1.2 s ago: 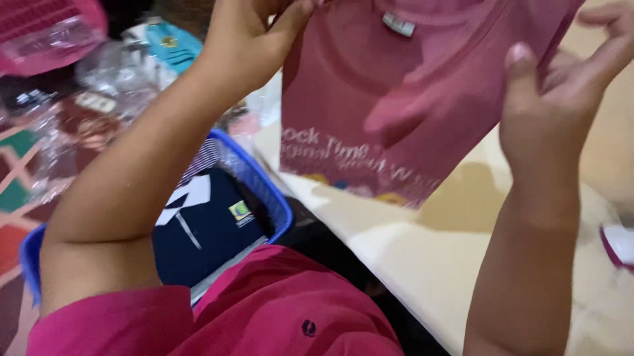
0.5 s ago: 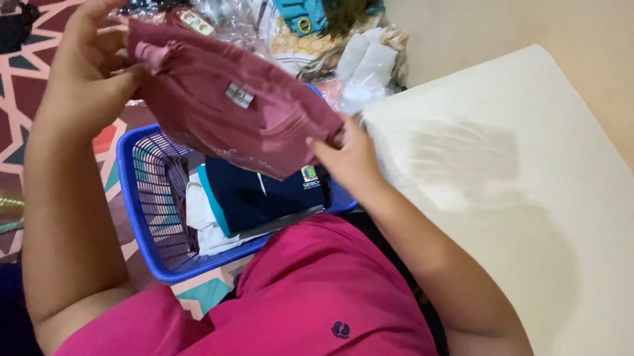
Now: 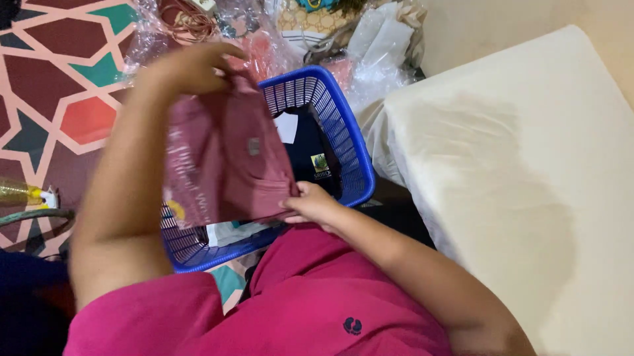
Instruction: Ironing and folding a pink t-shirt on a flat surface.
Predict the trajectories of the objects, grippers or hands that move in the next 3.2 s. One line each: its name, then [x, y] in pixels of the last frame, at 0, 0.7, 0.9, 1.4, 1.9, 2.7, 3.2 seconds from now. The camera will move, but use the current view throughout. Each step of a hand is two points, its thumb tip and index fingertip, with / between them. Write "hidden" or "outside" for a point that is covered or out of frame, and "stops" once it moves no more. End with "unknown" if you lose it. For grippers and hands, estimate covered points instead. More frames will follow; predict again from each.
pink printed t-shirt: [228, 153] [298, 160] [300, 165] [285, 170] [281, 165] stops
left hand: [220, 82]/[248, 61] [299, 106]/[313, 92] [302, 110]/[309, 92] [254, 138]/[238, 126] [238, 185]/[231, 192] [374, 241]/[370, 236] outside
right hand: [281, 203]/[283, 194] [337, 182]/[339, 180] [339, 183]/[344, 178] [335, 202]/[333, 192] [335, 202]/[331, 196] [426, 299]/[420, 279] outside

